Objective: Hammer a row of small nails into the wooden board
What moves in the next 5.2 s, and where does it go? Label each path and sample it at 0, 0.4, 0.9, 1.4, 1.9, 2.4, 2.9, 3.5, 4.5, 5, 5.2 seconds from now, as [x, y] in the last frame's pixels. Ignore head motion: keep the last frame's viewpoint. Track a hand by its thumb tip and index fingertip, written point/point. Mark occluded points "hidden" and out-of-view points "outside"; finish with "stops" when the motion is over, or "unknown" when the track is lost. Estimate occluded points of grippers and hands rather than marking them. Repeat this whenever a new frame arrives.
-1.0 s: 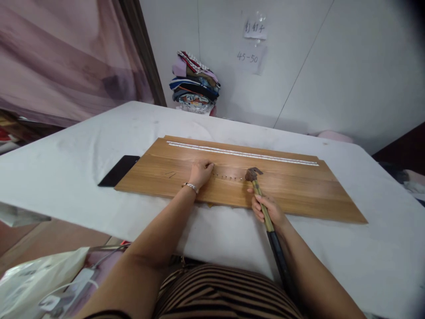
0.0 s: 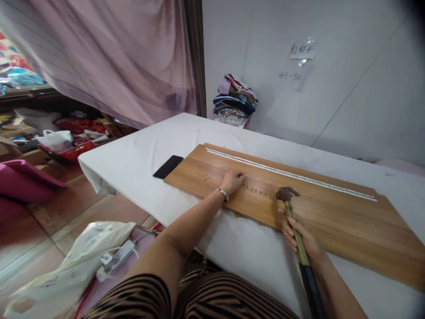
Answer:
claw hammer with black grip: [302, 253] [302, 252] [302, 250] [302, 250] [302, 250] [303, 250] [301, 252] [302, 252] [312, 251] [314, 249] [314, 248]
small metal nail: [205, 176] hidden hidden hidden hidden hidden hidden [206, 170] [283, 192] stops
left hand: [243, 177]/[245, 180] [215, 176]/[218, 173] [207, 175]/[207, 178] [207, 177]/[210, 181] [208, 174]/[209, 177] [207, 176]/[208, 179] [207, 177]/[208, 178] [205, 173]/[208, 169] [271, 192]/[278, 193] [274, 194]/[278, 198] [273, 194]/[278, 198]
right hand: [288, 217]/[278, 211] [287, 216]/[278, 211] [289, 214]/[280, 208] [288, 214]/[280, 209] [289, 214]/[281, 208] [288, 215]/[281, 209] [287, 217]/[279, 212] [288, 215]/[280, 210] [301, 213]/[291, 206] stops

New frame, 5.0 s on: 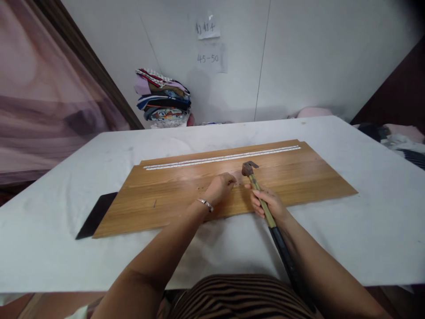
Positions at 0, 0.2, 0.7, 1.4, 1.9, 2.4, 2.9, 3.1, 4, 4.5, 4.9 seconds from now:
left hand: [231, 183]/[236, 184] [230, 183]/[236, 184] [232, 183]/[237, 186] [231, 181]/[237, 173] [238, 177]/[240, 174] [233, 185]/[235, 166] [233, 186]/[234, 166] [232, 185]/[233, 167] [189, 178]/[188, 175] stops
right hand: [252, 191]/[245, 187] [252, 191]/[246, 187] [252, 192]/[245, 188] [252, 193]/[245, 189] [252, 193]/[245, 189] [248, 198]/[241, 193] [246, 199]/[239, 196] stops

